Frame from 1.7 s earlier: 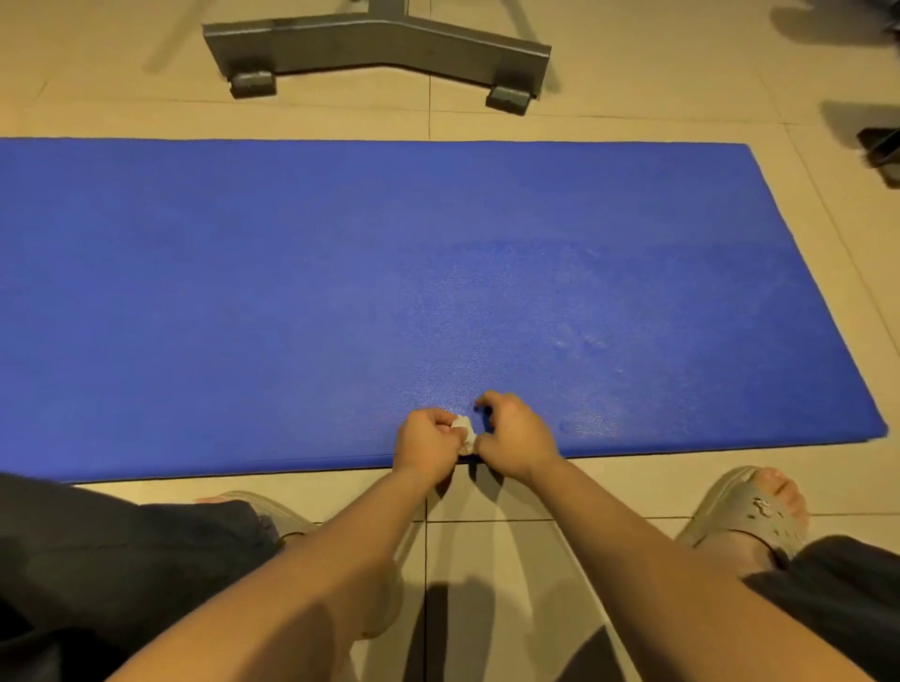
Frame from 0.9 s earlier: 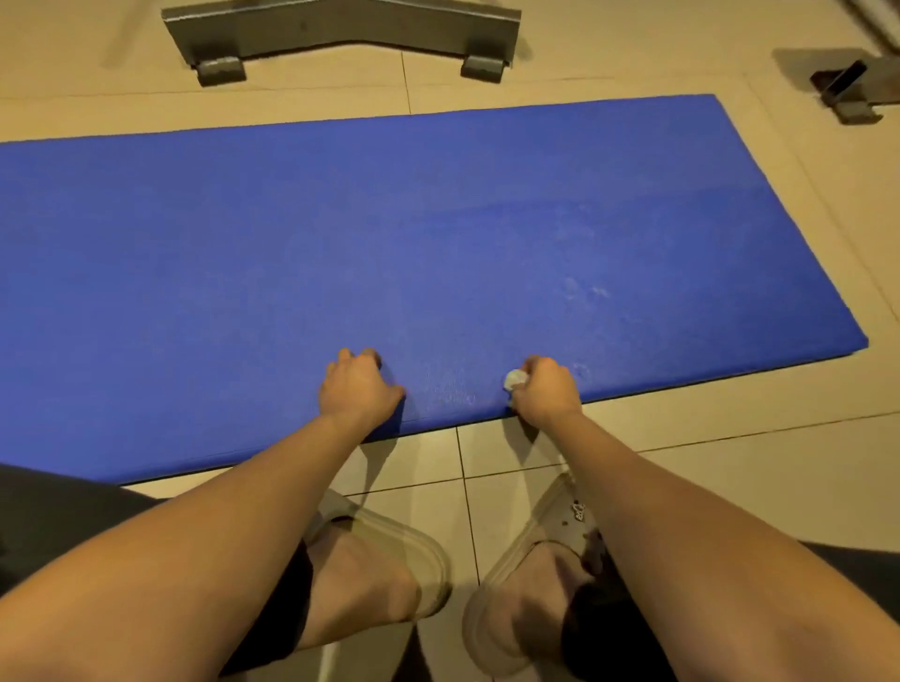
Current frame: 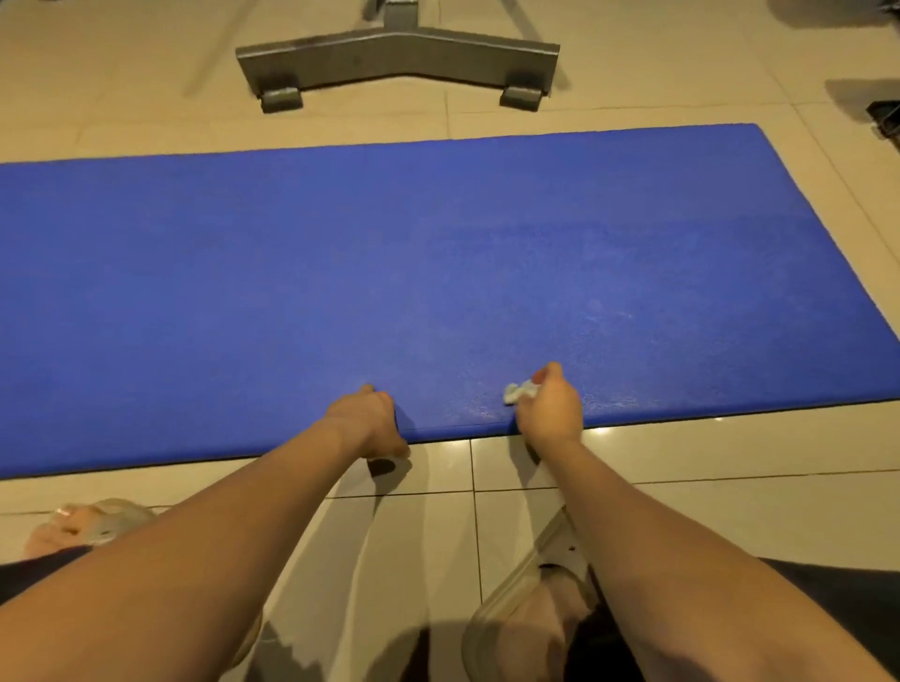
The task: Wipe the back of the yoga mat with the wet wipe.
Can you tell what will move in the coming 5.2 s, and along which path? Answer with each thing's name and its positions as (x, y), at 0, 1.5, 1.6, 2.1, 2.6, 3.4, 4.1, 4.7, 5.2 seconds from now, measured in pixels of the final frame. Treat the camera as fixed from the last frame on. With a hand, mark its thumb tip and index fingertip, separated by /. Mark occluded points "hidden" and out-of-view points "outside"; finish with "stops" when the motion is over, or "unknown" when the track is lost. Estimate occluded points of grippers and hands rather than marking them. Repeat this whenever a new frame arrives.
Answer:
white wet wipe: (522, 392) (449, 419) (420, 421) (464, 410) (368, 418) (415, 388) (406, 377) (406, 376) (373, 377)
left hand: (404, 450)/(386, 423) (335, 439)/(287, 356) stops
right hand: (524, 390)/(538, 386) (457, 415)/(456, 415) (428, 415)/(430, 415) (469, 409)/(472, 405) (375, 411)/(374, 414) (425, 386)/(423, 384) (414, 379)/(408, 379) (418, 364)/(422, 375) (379, 373)/(386, 371)

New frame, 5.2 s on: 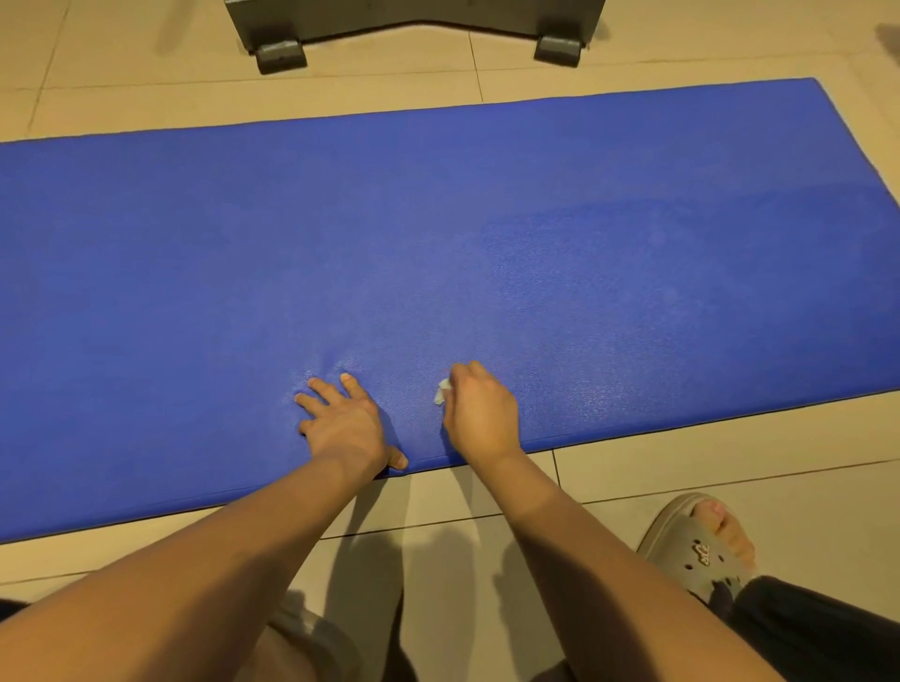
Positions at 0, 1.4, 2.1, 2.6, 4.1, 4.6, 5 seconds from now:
white wet wipe: (443, 391) (432, 367) (420, 357) (512, 313) (514, 282) (502, 276) (407, 295)
left hand: (409, 462)/(341, 373) (410, 461)/(342, 373) (405, 456)/(339, 377) (384, 315)/(352, 280) stops
right hand: (451, 386)/(456, 383) (446, 366)/(446, 364) (426, 355)/(431, 353) (520, 317)/(521, 321) (520, 291)/(517, 289) (507, 283)/(508, 278) (420, 309)/(412, 292)

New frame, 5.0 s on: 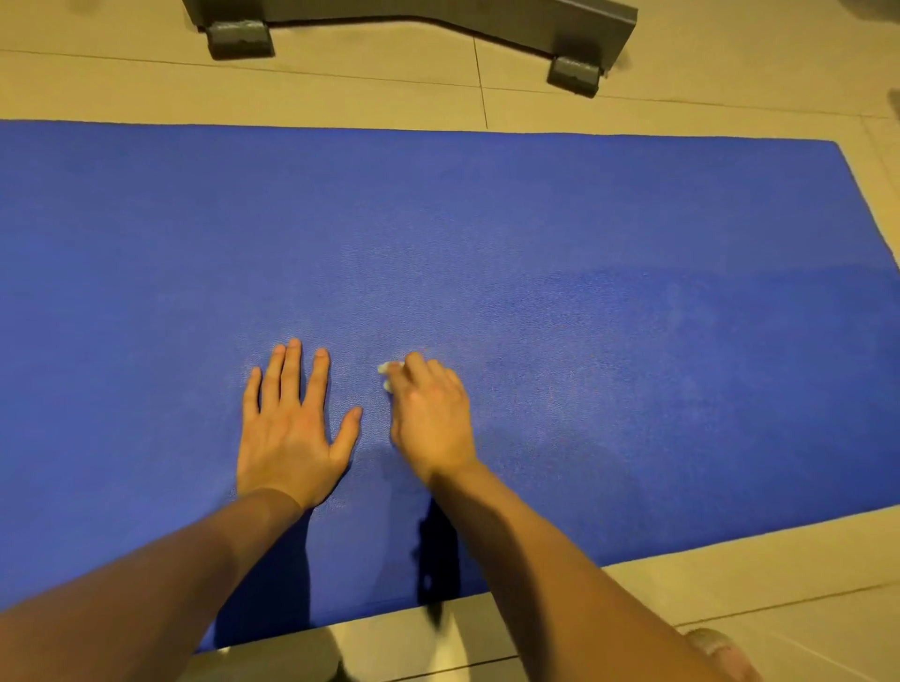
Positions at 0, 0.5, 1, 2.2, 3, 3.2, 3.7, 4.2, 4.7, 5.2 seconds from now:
white wet wipe: (387, 374) (509, 333) (492, 323) (414, 303) (412, 287) (520, 278) (359, 306) (395, 292) (438, 299) (340, 294)
right hand: (401, 392)/(392, 370) (518, 358)/(513, 346) (493, 329)/(497, 330) (418, 297)/(424, 304) (419, 291)/(426, 284) (524, 281)/(534, 274) (368, 309)/(374, 299) (398, 291)/(407, 289) (440, 294)/(447, 299) (345, 348)/(340, 303)

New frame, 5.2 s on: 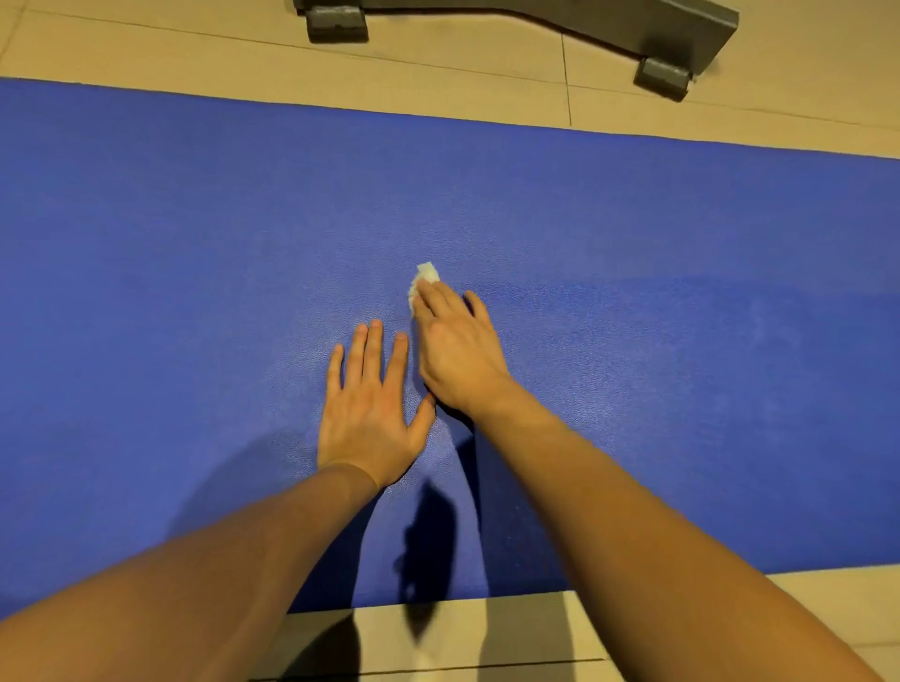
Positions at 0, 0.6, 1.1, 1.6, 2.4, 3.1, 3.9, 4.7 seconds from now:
white wet wipe: (423, 280) (410, 308) (538, 326) (399, 350) (434, 345) (458, 360) (506, 372) (568, 407)
left hand: (428, 392)/(392, 336) (401, 384)/(388, 332) (356, 518)/(306, 373) stops
right hand: (424, 334)/(421, 289) (407, 368)/(406, 312) (476, 372)/(527, 324) (386, 424)/(394, 352) (391, 429)/(428, 357) (418, 432)/(448, 370) (463, 429)/(495, 380) (503, 455)/(551, 409)

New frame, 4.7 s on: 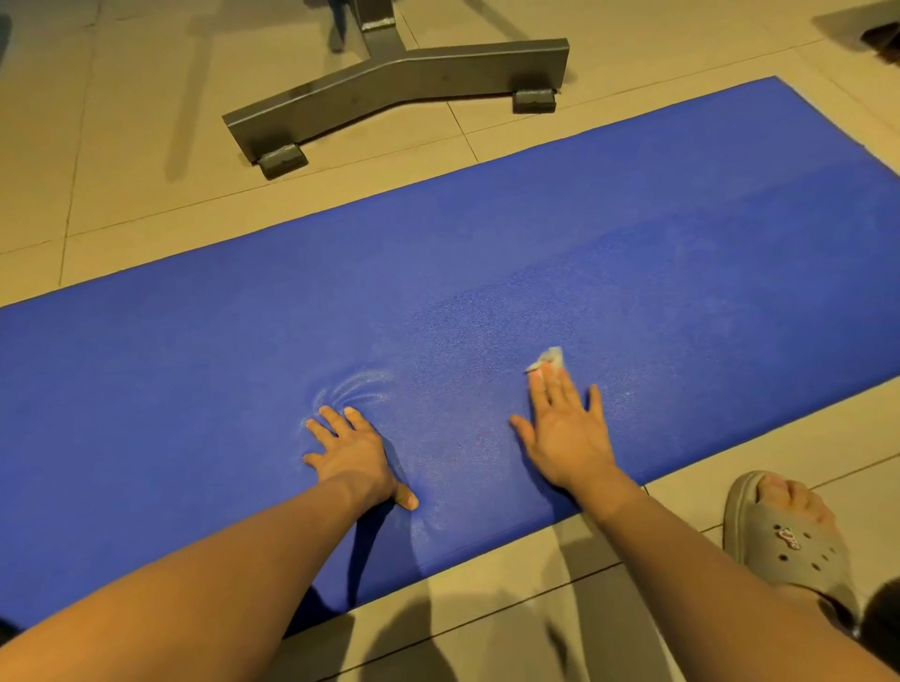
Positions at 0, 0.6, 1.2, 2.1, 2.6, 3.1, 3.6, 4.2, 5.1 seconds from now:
white wet wipe: (548, 360) (490, 393) (437, 433) (494, 435) (509, 439) (559, 466) (460, 506) (466, 508) (435, 552)
right hand: (514, 415)/(539, 368) (473, 462)/(485, 406) (423, 510)/(433, 448) (492, 498)/(492, 453) (510, 441)/(514, 436) (561, 449)/(567, 457) (463, 525)/(461, 516) (469, 514)/(470, 517) (438, 550)/(438, 552)

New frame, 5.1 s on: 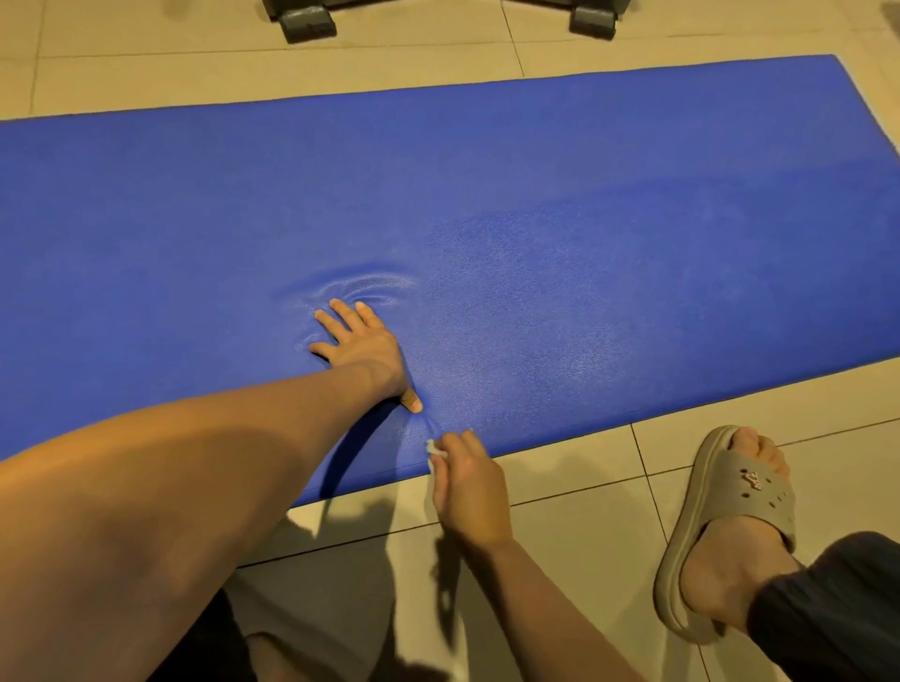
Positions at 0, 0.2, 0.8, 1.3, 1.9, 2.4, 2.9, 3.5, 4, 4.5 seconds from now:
white wet wipe: (435, 451) (491, 428) (501, 422) (453, 449) (358, 460) (412, 429) (464, 412) (418, 401) (359, 407) (442, 355)
left hand: (425, 412)/(354, 305) (424, 410)/(356, 304) (352, 532)/(328, 412) (328, 505)/(312, 432) (286, 496)/(230, 399) (281, 492)/(223, 394) (302, 398)/(266, 353) (326, 372)/(299, 326) stops
right hand: (438, 450)/(436, 452) (496, 428)/(495, 428) (501, 433)/(508, 426) (458, 450)/(458, 449) (366, 459)/(367, 459) (418, 430)/(424, 433) (469, 411)/(474, 416) (426, 407)/(428, 409) (366, 410)/(367, 418) (449, 355)/(452, 370)

